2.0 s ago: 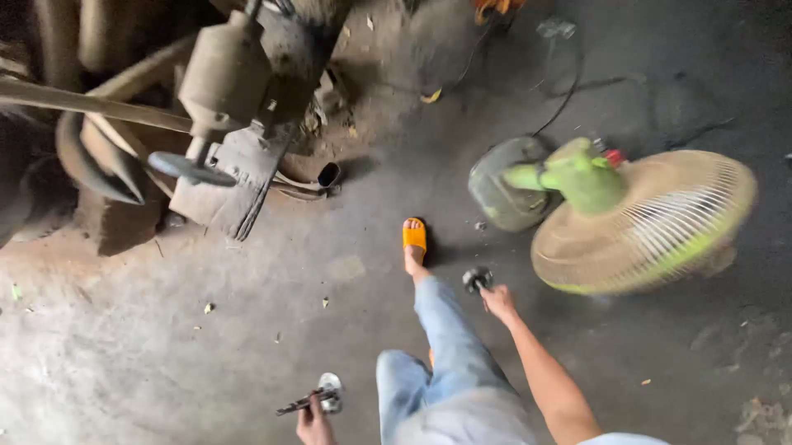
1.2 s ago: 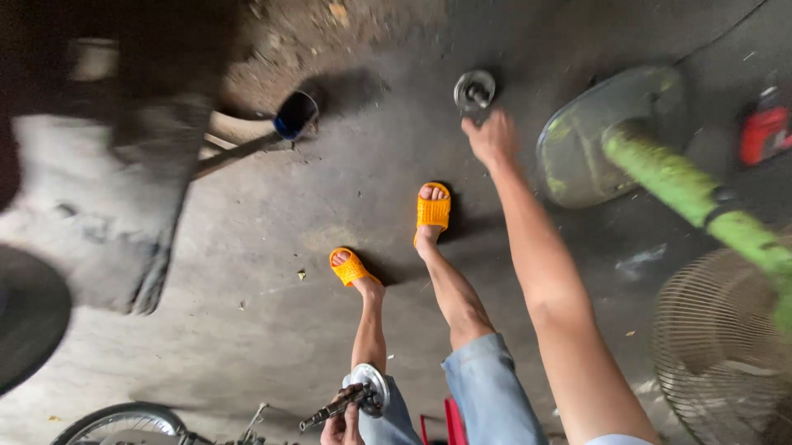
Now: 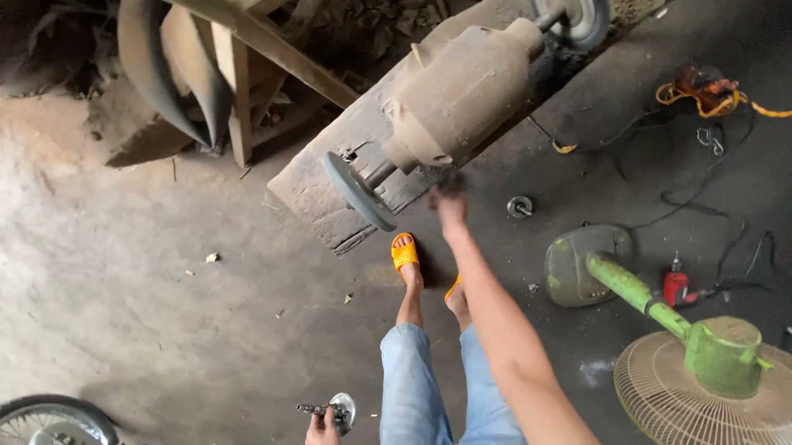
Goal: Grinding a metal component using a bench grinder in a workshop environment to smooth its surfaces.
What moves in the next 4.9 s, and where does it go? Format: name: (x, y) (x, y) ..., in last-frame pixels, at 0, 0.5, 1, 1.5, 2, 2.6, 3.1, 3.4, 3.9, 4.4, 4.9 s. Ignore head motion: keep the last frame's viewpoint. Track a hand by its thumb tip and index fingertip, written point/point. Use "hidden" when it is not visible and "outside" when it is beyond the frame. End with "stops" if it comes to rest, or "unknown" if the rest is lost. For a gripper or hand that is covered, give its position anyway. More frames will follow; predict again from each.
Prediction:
steel crankshaft half (disc with shaft): (333, 412) (378, 332) (544, 337) (561, 250) (594, 49) (604, 138) (603, 79) (606, 115) (597, 59) (609, 127) (610, 64)
left hand: (332, 405)/(331, 404) (376, 333)/(378, 333) (551, 327)/(543, 328) (563, 267)/(538, 247) (564, 79)/(565, 77) (580, 163)/(595, 142) (572, 99)/(578, 81) (576, 138)/(584, 125) (571, 83)/(572, 75) (596, 150)/(608, 137) (574, 83)/(581, 70)
right hand: (432, 191)/(452, 175) (494, 253)/(504, 236) (559, 346)/(558, 321) (574, 250)/(555, 257) (619, 32)/(592, 58) (627, 133)/(597, 142) (624, 57)/(599, 68) (627, 113)/(597, 119) (619, 24)/(597, 40) (632, 125)/(603, 131) (626, 41)/(606, 53)

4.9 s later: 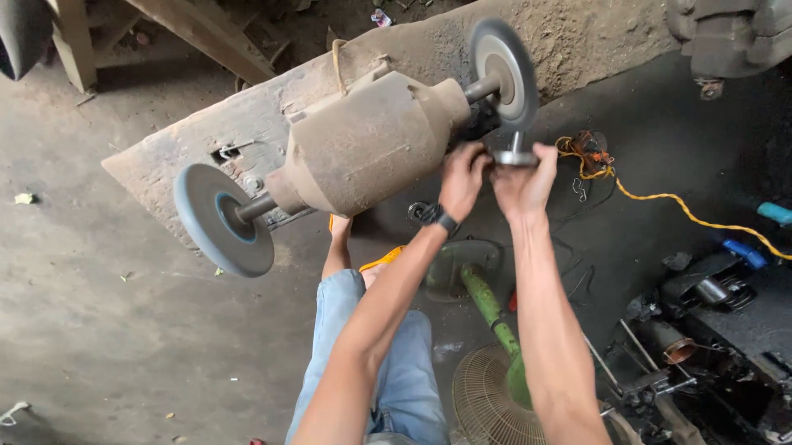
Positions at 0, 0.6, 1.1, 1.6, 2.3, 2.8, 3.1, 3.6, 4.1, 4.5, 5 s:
steel crankshaft half (disc with shaft): (515, 155) (505, 208) (505, 189) (504, 186) (500, 217) (505, 143) (495, 198) (503, 168) (491, 208) (503, 178) (496, 240)
left hand: (482, 155)/(491, 147) (490, 223)/(500, 211) (481, 195)/(488, 183) (486, 200)/(485, 185) (487, 240)/(494, 226) (477, 153)/(479, 139) (472, 209)/(477, 196) (476, 181)/(473, 162) (468, 219)/(478, 209) (478, 190)/(478, 172) (465, 259)/(479, 237)
right hand: (532, 146)/(515, 141) (524, 212)/(503, 206) (522, 192)/(507, 185) (525, 182)/(504, 178) (521, 219)/(494, 212) (528, 132)/(510, 129) (511, 201)/(493, 193) (521, 158)/(508, 152) (509, 216)/(494, 206) (524, 169)/(504, 168) (509, 244)/(498, 229)

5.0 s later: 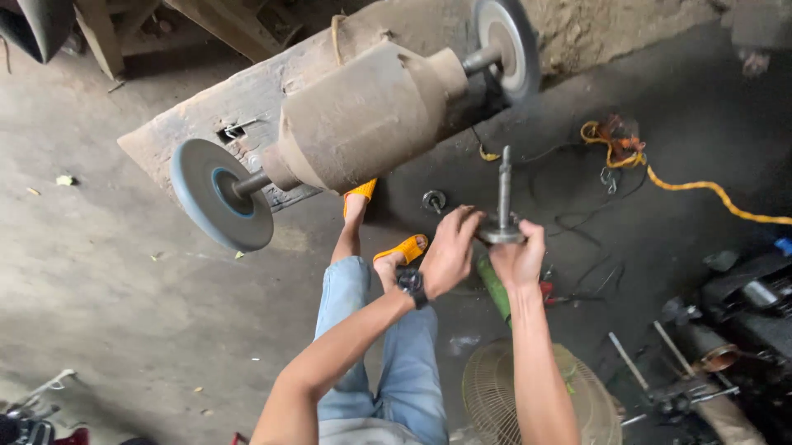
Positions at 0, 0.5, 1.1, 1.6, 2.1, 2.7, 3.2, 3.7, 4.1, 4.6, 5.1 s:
steel crankshaft half (disc with shaft): (504, 219) (524, 214) (544, 116) (552, 108) (560, 103) (544, 116) (555, 108) (558, 100) (525, 132) (500, 221) (514, 135)
left hand: (470, 238)/(484, 215) (505, 230)/(492, 226) (507, 130)/(497, 126) (509, 120)/(503, 117) (517, 115)/(509, 114) (505, 126)/(499, 124) (508, 121)/(504, 122) (522, 119)/(509, 114) (511, 152)/(501, 157) (483, 213)/(481, 204) (505, 131)/(502, 125)
right hand: (517, 223)/(507, 209) (527, 229)/(536, 218) (543, 132)/(547, 124) (553, 128)/(556, 123) (544, 128)/(557, 112) (542, 136)/(544, 131) (555, 125)/(558, 131) (543, 134)/(555, 116) (529, 145)/(527, 149) (512, 224)/(516, 225) (517, 128)/(512, 129)

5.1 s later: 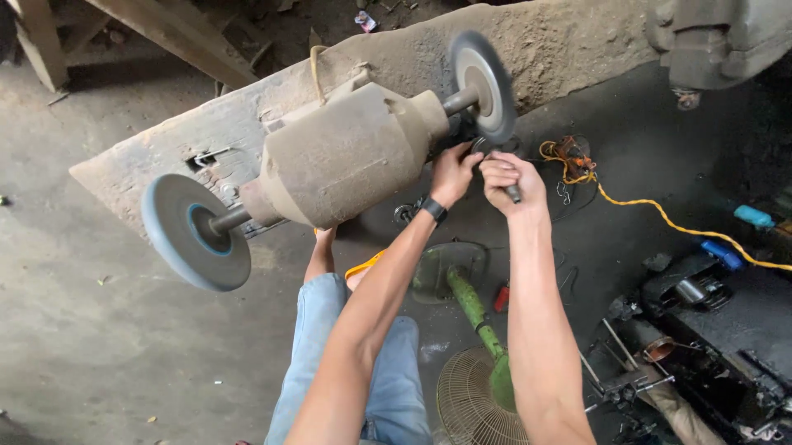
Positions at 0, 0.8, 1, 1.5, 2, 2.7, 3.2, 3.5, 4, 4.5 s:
steel crankshaft half (disc with shaft): (490, 158) (467, 151) (493, 176) (475, 160) (468, 158) (476, 155) (480, 166) (507, 188) (503, 154) (495, 189)
left hand: (480, 153)/(477, 146) (451, 181)/(450, 167) (477, 172)/(469, 158) (464, 169)/(456, 156) (459, 162)/(455, 158) (463, 151)/(475, 149) (459, 181)/(464, 178) (484, 186)/(489, 186) (485, 161)/(489, 161) (489, 196)/(479, 182)
right hand: (494, 154)/(489, 155) (453, 162)/(457, 168) (479, 182)/(481, 195) (462, 172)/(466, 184) (456, 163)/(460, 176) (480, 166)/(488, 153) (474, 178)/(478, 175) (494, 203)/(495, 186) (497, 201)/(502, 171) (524, 185)/(507, 172)

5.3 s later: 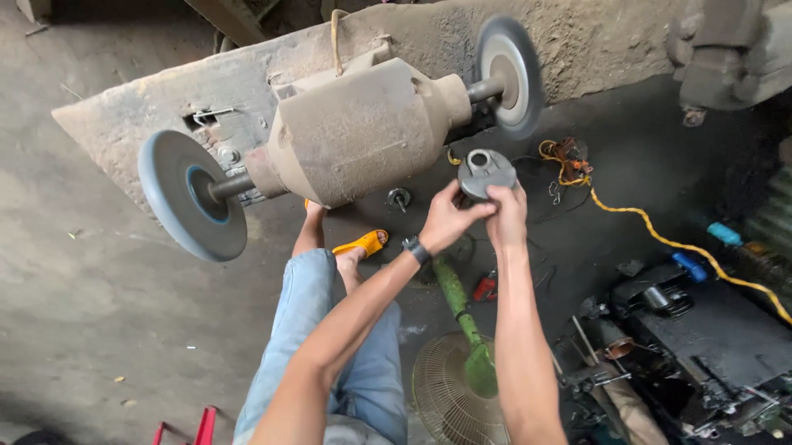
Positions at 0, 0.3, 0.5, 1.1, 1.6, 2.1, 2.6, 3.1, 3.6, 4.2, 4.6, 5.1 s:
steel crankshaft half (disc with shaft): (486, 174) (492, 150) (509, 164) (489, 149) (506, 147) (465, 238) (356, 206) (373, 201) stops
steel crankshaft half (disc with shaft): (398, 198) (398, 198) (398, 198) (398, 198) (398, 198) (398, 198) (398, 198) (396, 199) (444, 289) (485, 189) (502, 159) (501, 188)
left hand: (497, 204)/(481, 174) (498, 175)/(485, 154) (515, 188)/(505, 164) (495, 172)/(485, 156) (495, 159)/(493, 146) (423, 248)/(419, 238) (385, 279)/(388, 272) (388, 261)/(385, 258) (441, 290)/(438, 275) (461, 198)/(472, 182) (473, 153)/(481, 146) (475, 196)/(490, 185)
right hand: (489, 177)/(495, 165) (492, 157)/(503, 145) (509, 167)/(520, 153) (523, 145)/(503, 136) (536, 141)/(522, 138) (451, 251)/(446, 258) (355, 208)/(347, 212) (389, 201)/(382, 202) (423, 278)/(440, 261) (501, 192)/(476, 181) (527, 152)/(502, 145) (520, 188)/(491, 180)

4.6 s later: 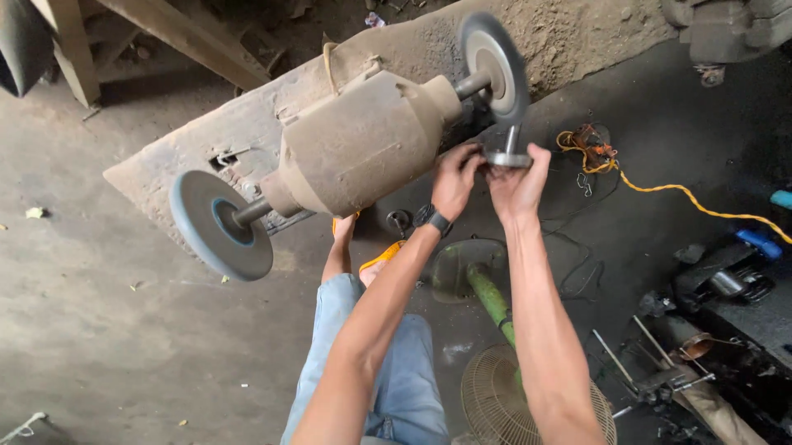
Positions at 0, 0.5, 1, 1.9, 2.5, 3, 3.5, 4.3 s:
steel crankshaft half (disc with shaft): (507, 155) (511, 183) (511, 167) (506, 176) (510, 144) (507, 177) stops
left hand: (478, 154)/(486, 146) (487, 196)/(500, 182) (492, 173)/(495, 159) (482, 186)/(490, 174) (479, 148)/(484, 147) (488, 192)/(493, 171) (480, 185)/(487, 170) (482, 184)/(490, 167)
right hand: (531, 143)/(506, 142) (531, 180)/(502, 178) (527, 162)/(507, 156) (524, 174)/(502, 168) (527, 135)/(510, 134) (527, 170)/(503, 168) stops

